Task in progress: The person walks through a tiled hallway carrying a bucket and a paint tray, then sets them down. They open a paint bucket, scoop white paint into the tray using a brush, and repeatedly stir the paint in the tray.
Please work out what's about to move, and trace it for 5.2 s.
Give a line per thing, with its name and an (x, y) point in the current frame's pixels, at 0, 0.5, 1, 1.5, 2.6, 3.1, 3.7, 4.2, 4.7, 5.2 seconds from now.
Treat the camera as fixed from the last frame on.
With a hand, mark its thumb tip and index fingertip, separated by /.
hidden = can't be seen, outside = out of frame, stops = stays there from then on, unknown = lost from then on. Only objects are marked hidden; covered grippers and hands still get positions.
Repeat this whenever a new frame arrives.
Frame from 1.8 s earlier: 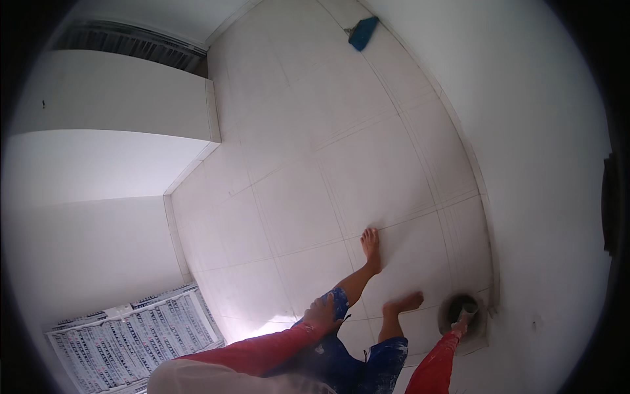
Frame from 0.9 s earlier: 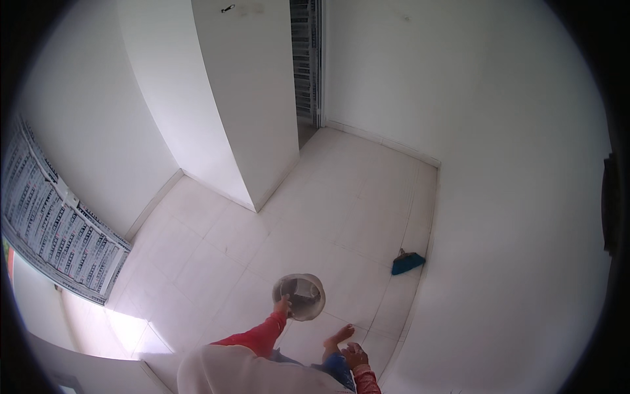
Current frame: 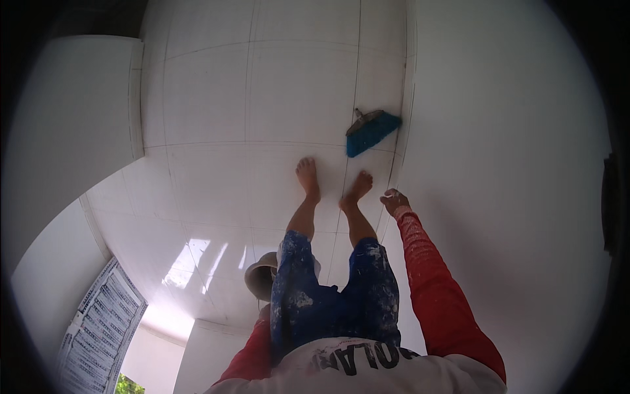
small grey bucket: (264, 278) (282, 260) (307, 296) (315, 287) (207, 314) (186, 338) (170, 334) (177, 345) (175, 345) (172, 344)
blue broom head: (372, 131) (372, 132) (333, 207) (246, 137) (108, 286) (108, 287) (127, 333) (146, 342) (140, 341) (137, 344)
left hand: (281, 296)/(281, 294) (312, 168)/(311, 160) (322, 315)/(323, 318) (319, 292)/(327, 291) (216, 321)/(213, 318) (194, 345)/(193, 342) (180, 337)/(176, 335) (181, 346)/(178, 342) (180, 346)/(179, 345) (168, 342)/(172, 341)
right hand: (380, 199)/(386, 193) (357, 119)/(361, 112) (346, 185)/(343, 157) (243, 125)/(247, 98) (106, 279)/(100, 274) (108, 283)/(104, 277) (126, 331)/(123, 328) (145, 341)/(144, 339) (139, 339)/(137, 336) (134, 336)/(131, 333)

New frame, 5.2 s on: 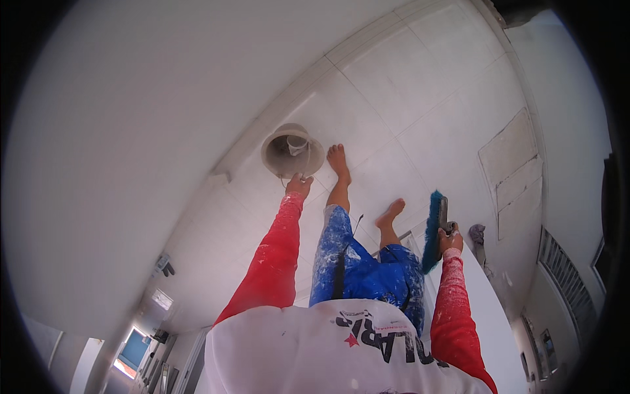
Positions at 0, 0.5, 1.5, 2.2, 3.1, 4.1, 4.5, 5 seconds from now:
small grey bucket: (292, 154) (314, 106) (309, 107) (309, 107) hidden hidden hidden hidden
blue broom head: (436, 230) (353, 93) (353, 93) (353, 93) hidden hidden hidden hidden
small rectangular paint tray: (220, 174) (220, 174) (220, 174) (220, 174) (220, 174) (225, 177) (187, 269) (173, 323)
paint-covered paintbrush: hidden hidden hidden hidden hidden (222, 176) (176, 267) (166, 320)
left hand: (311, 178)/(301, 177) (324, 131)/(316, 127) (372, 247)/(371, 249) (311, 248)/(318, 247) (280, 260)/(297, 264) (257, 252)/(268, 255) (213, 271)/(223, 261) (171, 329)/(172, 321)
right hand: (441, 229)/(451, 223) (403, 129)/(411, 131) (451, 91)/(452, 92) (346, 200)/(342, 185) (224, 208)/(216, 195) (233, 185)/(222, 171) (187, 271)/(176, 264) (171, 325)/(166, 314)

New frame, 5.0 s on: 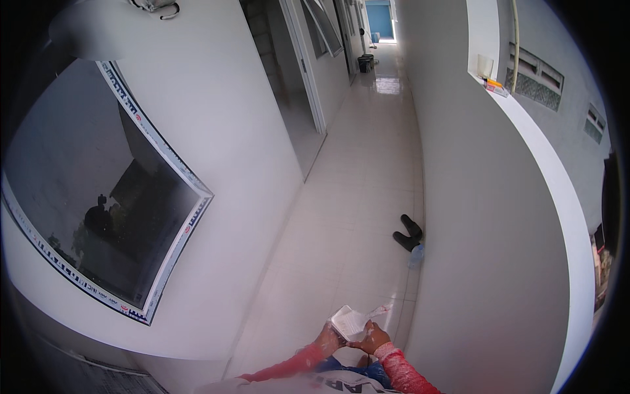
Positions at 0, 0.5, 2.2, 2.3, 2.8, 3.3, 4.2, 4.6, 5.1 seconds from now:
small rectangular paint tray: (348, 323) (355, 215) (372, 76) (369, 72) (379, 64) (378, 54) (379, 46) (372, 45) (366, 42)
paint-covered paintbrush: (364, 317) (372, 208) (377, 80) (373, 76) (386, 57) (381, 52) (381, 46) (372, 46) (366, 45)
left hand: (346, 326)/(353, 314) (344, 206)/(359, 210) (366, 70)/(371, 73) (366, 68)/(371, 70) (376, 62)/(379, 67) (375, 54)/(379, 56) (374, 44)/(376, 46) (369, 45)/(371, 47) (364, 43)/(363, 45)
right hand: (347, 343)/(367, 323) (367, 214)/(371, 216) (376, 83)/(374, 81) (372, 78)/(371, 77) (388, 56)/(388, 56) (381, 52)/(381, 53) (396, 60)/(397, 61) (394, 59)/(395, 60) (378, 58)/(379, 59)

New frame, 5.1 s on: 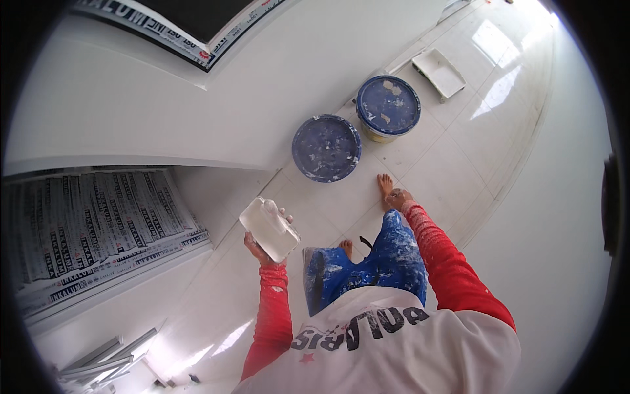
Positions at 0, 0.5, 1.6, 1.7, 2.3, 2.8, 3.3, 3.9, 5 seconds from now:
small rectangular paint tray: (269, 230) (315, 236) (329, 222) (329, 224) (297, 235) (306, 217) (279, 202) (282, 187) (286, 170)
paint-covered paintbrush: (277, 219) (295, 247) (334, 213) (333, 215) (304, 224) (299, 217) (258, 194) (265, 174) (281, 164)
blue paint bucket lid: (327, 148) (327, 142) (394, 81) (394, 81) (394, 81) (394, 81) (419, 111) (435, 135) (326, 151)
left hand: (245, 232)/(263, 207) (282, 244)/(302, 218) (300, 228)/(322, 205) (299, 231)/(321, 206) (273, 238)/(289, 220) (285, 218)/(299, 202) (270, 202)/(274, 191) (272, 191)/(271, 178) (270, 178)/(267, 165)
right hand: (386, 198)/(390, 193) (352, 158)/(362, 156) (410, 179)/(414, 177) (419, 211)/(424, 205) (354, 288)/(358, 283) (375, 222)/(374, 224) (431, 147)/(435, 142) (440, 126)/(445, 121) (324, 173)/(317, 171)

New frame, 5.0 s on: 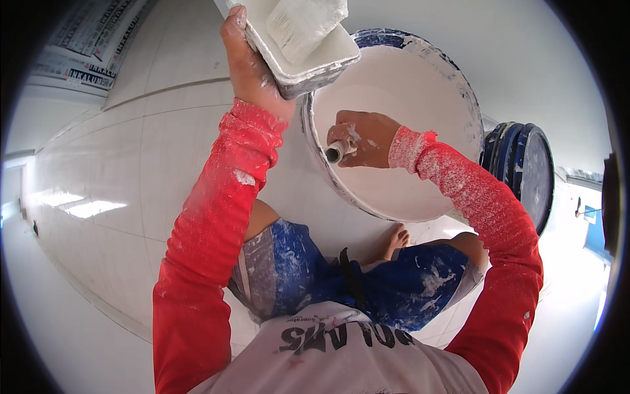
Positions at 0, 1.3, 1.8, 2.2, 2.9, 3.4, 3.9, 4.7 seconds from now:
small rectangular paint tray: (300, 49) (305, 49) (295, 50) (294, 49) (270, 42) (281, 41) (299, 49) (282, 50)
paint-covered paintbrush: (307, 22) (306, 26) (291, 27) (292, 26) (277, 13) (287, 13) (306, 15) (285, 11)
paint stirring pipe: (340, 151) (429, 116) (419, 118) (413, 119) (424, 113) (431, 109) (430, 125) (439, 142)
left hand: (239, 9)/outside (219, 1)/outside (215, 7)/outside (208, 8)/outside (195, 11)/outside (205, 11)/outside (214, 16)/outside (193, 33)/(244, 0)
right hand: (349, 155)/(341, 136) (450, 119)/(452, 108) (391, 135)/(395, 134) (427, 120)/(425, 110) (395, 132)/(400, 131) (447, 112)/(446, 101) (431, 126)/(443, 130) (431, 140)/(424, 128)

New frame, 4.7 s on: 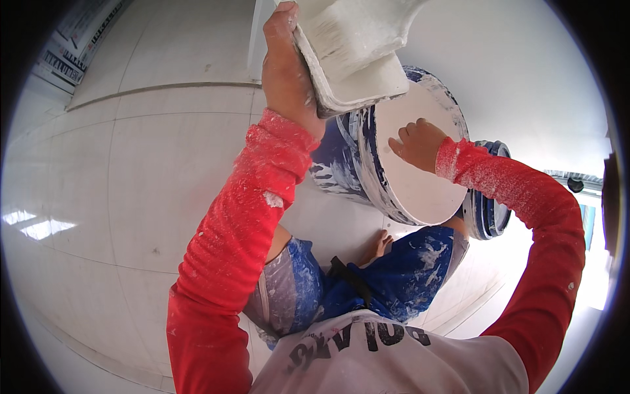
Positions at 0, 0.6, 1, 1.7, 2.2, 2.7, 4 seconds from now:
small rectangular paint tray: (351, 64) (357, 64) (358, 71) (347, 70) (345, 74) (342, 67) (337, 71)
paint-covered paintbrush: (366, 32) (370, 34) (370, 43) (360, 42) (361, 49) (362, 46) (370, 12)
paint stirring pipe: (415, 151) (425, 163) (400, 151) (420, 169) (432, 159) (386, 164) (387, 101)
left hand: (281, 15)/(308, 4) (295, 5)/(325, 4) (296, 1)/(347, 0) (290, 10)/(309, 9) (296, 12)/(310, 13) (304, 8)/(315, 10) (334, 12)/(354, 26)
right hand: (409, 150)/(402, 140) (413, 158)/(415, 169) (419, 159)/(415, 151) (414, 162)/(415, 169) (433, 150)/(422, 152) (404, 170)/(396, 161) (445, 256)/(470, 233)

